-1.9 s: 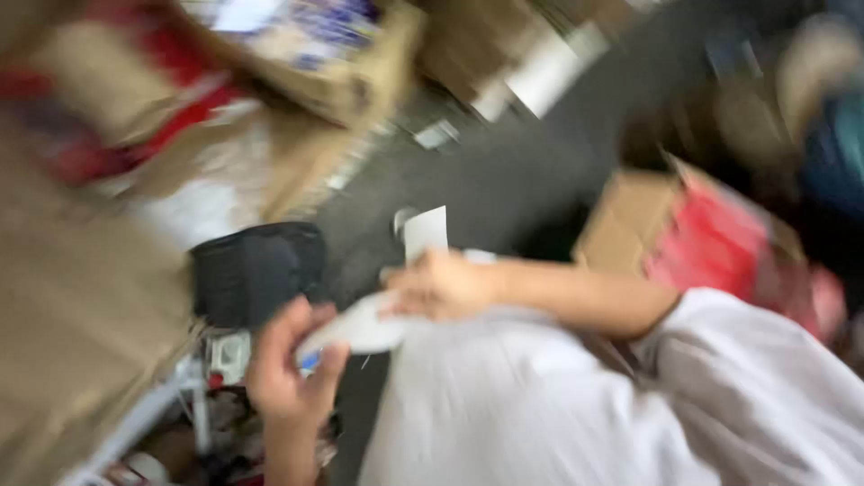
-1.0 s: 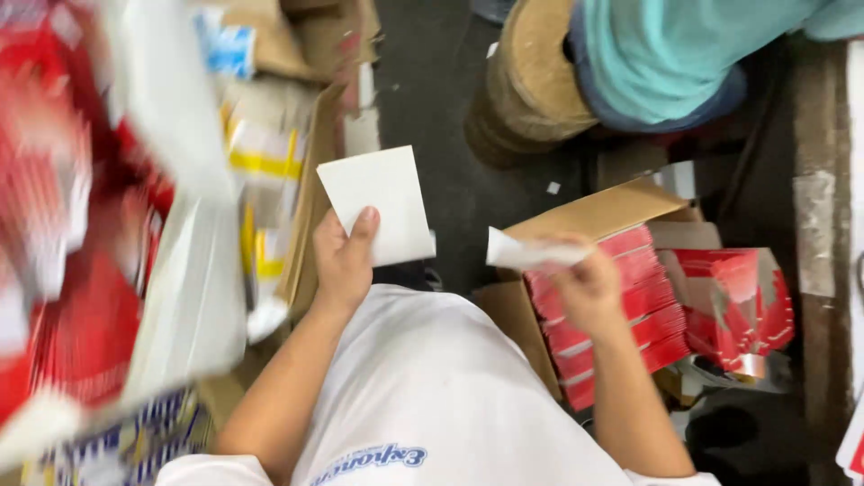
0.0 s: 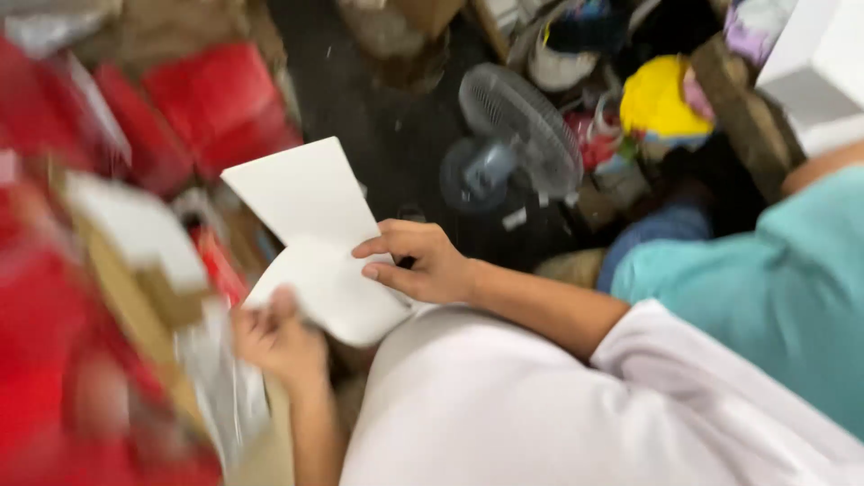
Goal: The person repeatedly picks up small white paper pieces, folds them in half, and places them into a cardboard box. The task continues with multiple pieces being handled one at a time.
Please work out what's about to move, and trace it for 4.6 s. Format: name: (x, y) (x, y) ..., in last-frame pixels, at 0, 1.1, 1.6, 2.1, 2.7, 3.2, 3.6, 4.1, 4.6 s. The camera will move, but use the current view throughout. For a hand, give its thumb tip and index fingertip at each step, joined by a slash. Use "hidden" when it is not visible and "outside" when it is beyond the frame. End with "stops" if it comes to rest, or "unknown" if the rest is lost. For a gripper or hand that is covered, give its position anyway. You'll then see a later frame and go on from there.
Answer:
white adhesive paper strip: (331, 294) outside outside outside outside outside outside outside outside
left hand: (290, 289)/(279, 301) outside unknown

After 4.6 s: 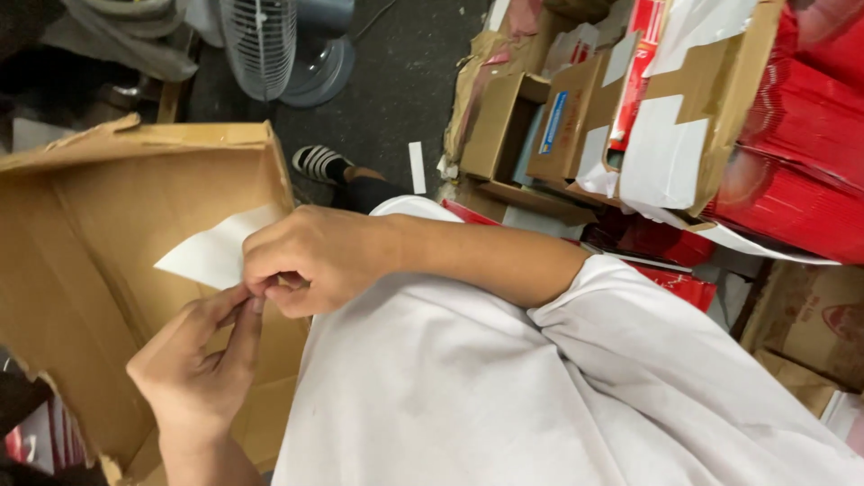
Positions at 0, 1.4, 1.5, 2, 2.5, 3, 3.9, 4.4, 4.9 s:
white adhesive paper strip: (219, 252) (265, 270) (267, 267) (260, 276) (233, 294) (250, 352) hidden hidden outside
left hand: (252, 296)/(239, 291) (251, 345)/(231, 343) (245, 347)/(227, 350) (238, 359)/(233, 353) (266, 362)/(258, 363) (271, 394)/(265, 394) unknown
right hand: (275, 300)/(269, 295) (287, 331)/(292, 324) (282, 330)/(292, 322) (272, 341)/(276, 329) (275, 352)/(261, 336) (272, 338)/(269, 326) outside unknown

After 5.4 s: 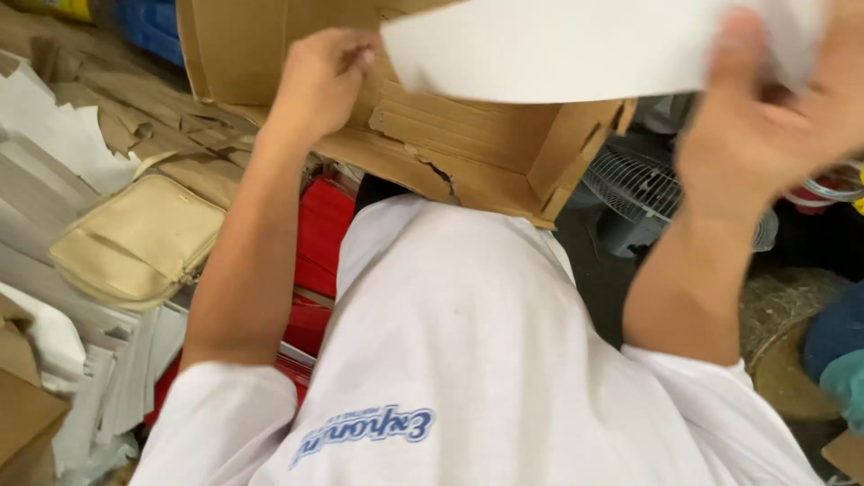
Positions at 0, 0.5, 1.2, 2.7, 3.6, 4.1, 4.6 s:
white adhesive paper strip: (581, 47) (533, 78) (490, 106) (557, 96) (421, 86) (445, 56) (425, 61)
short white adhesive paper piece: hidden hidden hidden outside (287, 59) (267, 82) (275, 84)
left hand: (374, 56)/(376, 31) (432, 93)/(439, 43) (388, 43)/(401, 31) outside outside (346, 64)/(337, 67) (348, 56)/(349, 55)

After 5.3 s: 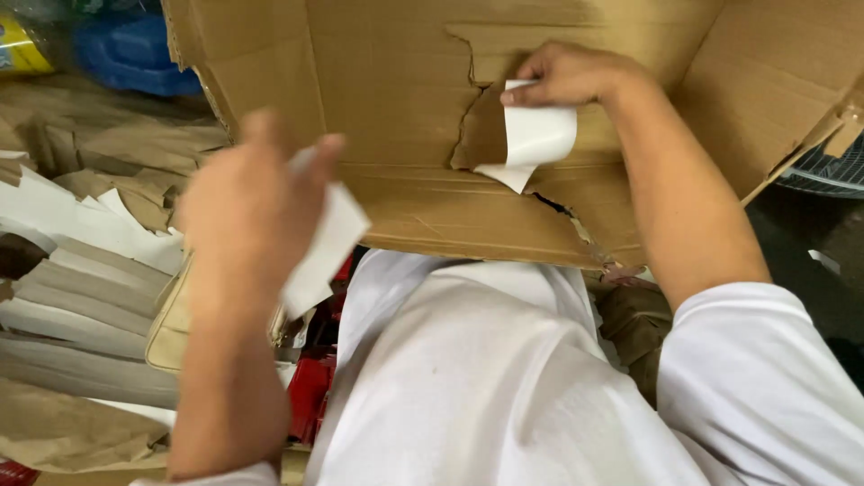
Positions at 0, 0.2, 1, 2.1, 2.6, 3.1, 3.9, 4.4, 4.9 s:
white adhesive paper strip: (536, 135) (523, 144) (525, 146) (494, 150) (487, 205) (468, 117) (476, 89) (482, 77) (479, 84)
short white adhesive paper piece: (324, 236) (252, 256) (229, 271) (318, 134) (338, 147) (335, 157) (373, 159) (375, 155) (365, 158)
left hand: (333, 138)/(277, 147) (266, 152)/(211, 184) (258, 172)/(225, 186) (406, 106)/(410, 81) (434, 102)/(423, 91) (437, 101)/(425, 89) (438, 114)/(440, 103) (435, 113)/(438, 102) (437, 107)/(439, 106)
right hand: (505, 105)/(520, 97) (495, 101)/(521, 112) (502, 121)/(521, 112) (508, 139)/(503, 110) (515, 214)/(494, 188) (474, 79)/(469, 39) (495, 74)/(496, 32) (472, 104)/(461, 70) (489, 158)/(461, 128)

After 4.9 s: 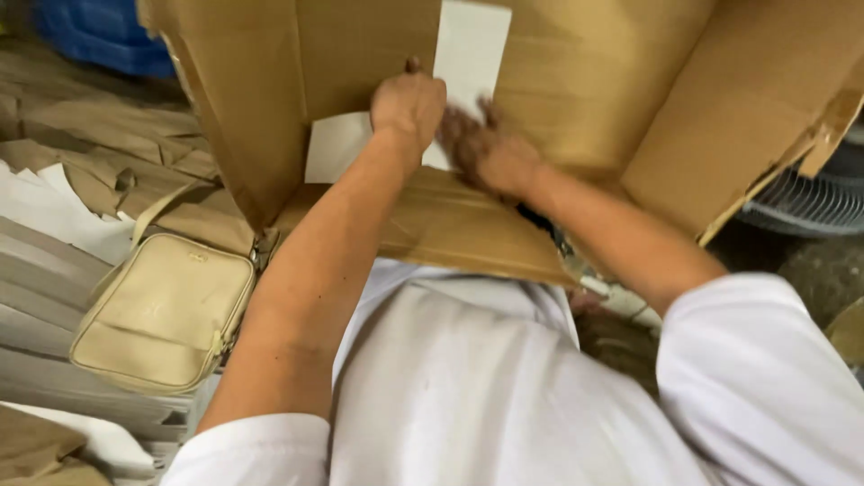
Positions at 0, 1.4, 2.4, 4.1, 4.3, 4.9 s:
short white adhesive paper piece: (344, 146) (410, 86) (398, 64) (428, 99) stops
left hand: (424, 100)/(426, 101) (424, 14)/(411, 10) (443, 63)/(451, 53) (501, 140)/(496, 110) (427, 204)/(423, 185) unknown
right hand: (474, 154)/(447, 122) (430, 138)/(457, 128) (408, 163)/(410, 144) unknown

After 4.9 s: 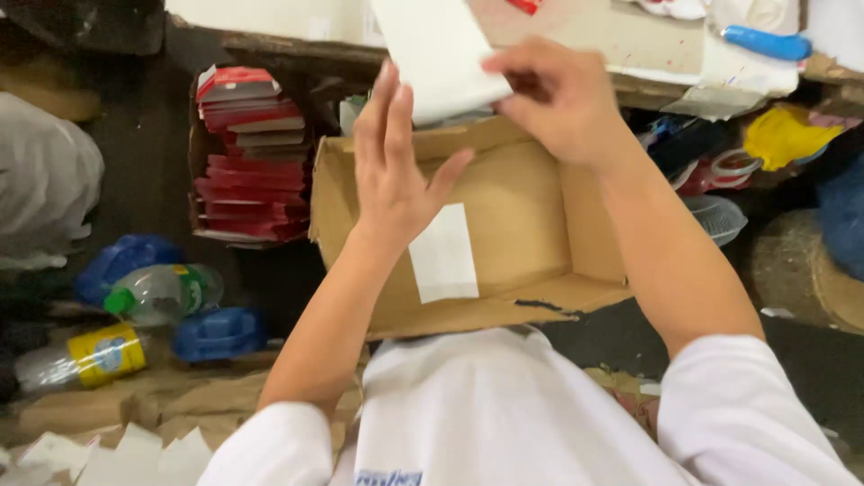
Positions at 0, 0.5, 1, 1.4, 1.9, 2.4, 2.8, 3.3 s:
white paper strip with backing: (439, 57) (531, 198) (528, 231) (514, 284) (508, 276) (482, 267) (498, 238) (491, 237)
left hand: (467, 151)/(410, 99) (498, 225)/(482, 198) (502, 269)/(505, 264) (505, 278)/(503, 272) (496, 273)/(497, 264) (485, 278)/(480, 253) (480, 272)/(478, 264) (472, 275)/(476, 265)
right hand: (506, 91)/(497, 66) (541, 226)/(555, 223) (533, 265)/(534, 261) (521, 278)/(527, 281) (515, 275)/(516, 274) (494, 278)/(497, 281) (494, 271)/(494, 266) (486, 270)/(489, 266)

